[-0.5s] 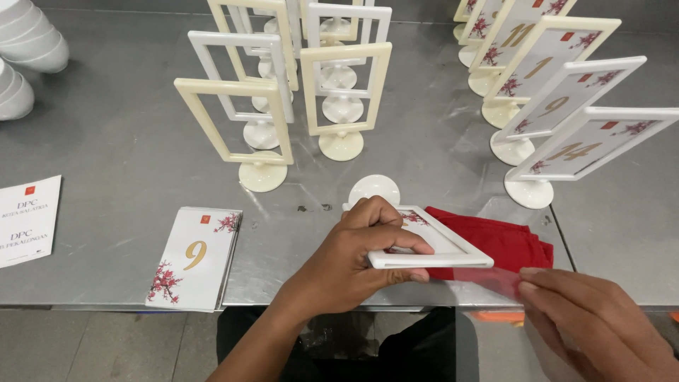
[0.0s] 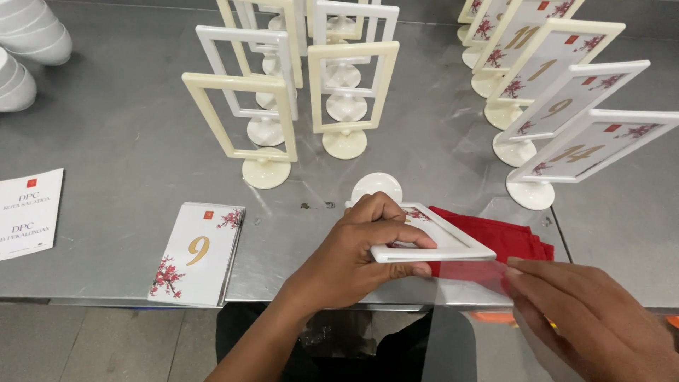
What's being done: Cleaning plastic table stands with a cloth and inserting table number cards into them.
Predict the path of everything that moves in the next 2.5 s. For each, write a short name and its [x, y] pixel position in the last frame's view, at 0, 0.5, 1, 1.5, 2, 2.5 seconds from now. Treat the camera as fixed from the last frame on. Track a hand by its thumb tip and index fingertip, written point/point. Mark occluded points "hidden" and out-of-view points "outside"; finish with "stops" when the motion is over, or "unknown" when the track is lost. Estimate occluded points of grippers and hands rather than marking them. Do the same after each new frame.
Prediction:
white plastic table stand with floral card: [424, 231] [417, 229] [411, 221] [409, 200] [387, 173] [381, 171]
clear plastic sheet: [486, 324] [474, 318] [482, 287] [435, 192] [403, 121] [394, 119]
left hand: [423, 274]/[432, 244] [422, 273]/[428, 242] [416, 250]/[404, 230] [409, 211]/[403, 202] [378, 166]/[382, 169] [373, 158]/[382, 145]
right hand: [518, 311]/[506, 273] [495, 286]/[481, 258] [459, 250]/[451, 227] [460, 196]/[455, 185] [427, 153]/[415, 136] [409, 120]/[409, 112]

